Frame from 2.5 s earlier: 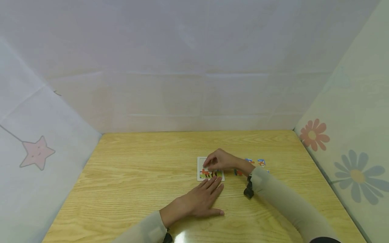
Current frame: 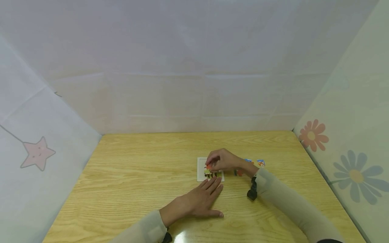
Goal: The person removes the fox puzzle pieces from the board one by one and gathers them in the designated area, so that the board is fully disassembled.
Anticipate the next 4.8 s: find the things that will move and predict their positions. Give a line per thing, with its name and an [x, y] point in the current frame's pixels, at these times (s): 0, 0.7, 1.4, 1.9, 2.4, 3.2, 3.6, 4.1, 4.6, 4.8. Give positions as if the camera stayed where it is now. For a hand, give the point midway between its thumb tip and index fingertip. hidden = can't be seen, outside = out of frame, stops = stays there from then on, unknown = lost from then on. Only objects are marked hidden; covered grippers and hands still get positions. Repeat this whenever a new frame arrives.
orange and green corner puzzle piece: [208, 169] [220, 168] [233, 176] [240, 182] [242, 185] stops
right hand: [203, 168] [215, 166] [228, 174] [235, 179] [237, 183] [236, 183] [229, 175] [218, 168] [211, 167] [209, 168]

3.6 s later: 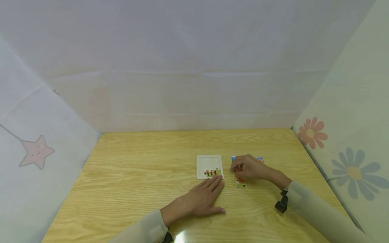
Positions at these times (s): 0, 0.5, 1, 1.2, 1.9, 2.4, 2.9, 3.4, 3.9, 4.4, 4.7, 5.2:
puzzle piece with dark fox legs: [210, 173] [210, 173] [210, 173] [210, 173] [210, 173] [211, 173] [211, 173] [210, 173] [210, 173] [211, 172] [213, 169] [220, 167]
right hand: [228, 173] [217, 166] [210, 165] [208, 166] [205, 170] [206, 169] [205, 170] [206, 170] [206, 171] [207, 169] [209, 166] [216, 165]

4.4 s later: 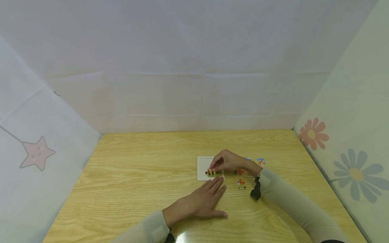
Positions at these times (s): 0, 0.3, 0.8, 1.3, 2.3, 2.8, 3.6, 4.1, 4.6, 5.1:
puzzle piece with dark fox legs: [211, 173] [214, 170] [221, 168] [231, 170] [250, 179] [254, 183] stops
right hand: [207, 170] [210, 167] [217, 166] [227, 167] [247, 176] [250, 180] [249, 179] [239, 173] [226, 169] [216, 171]

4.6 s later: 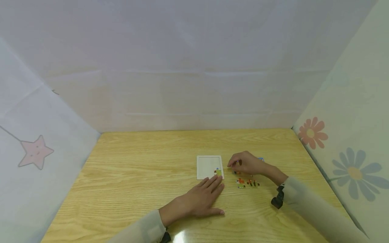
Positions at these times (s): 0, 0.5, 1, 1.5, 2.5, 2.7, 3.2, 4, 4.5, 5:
yellow-green corner puzzle piece: [218, 172] [218, 172] [218, 172] [218, 173] [219, 173] [219, 172] [221, 170] [237, 171] [248, 173] [259, 177]
right hand: [225, 168] [215, 170] [213, 173] [212, 174] [213, 171] [213, 171] [216, 167] [231, 168] [243, 170] [255, 174]

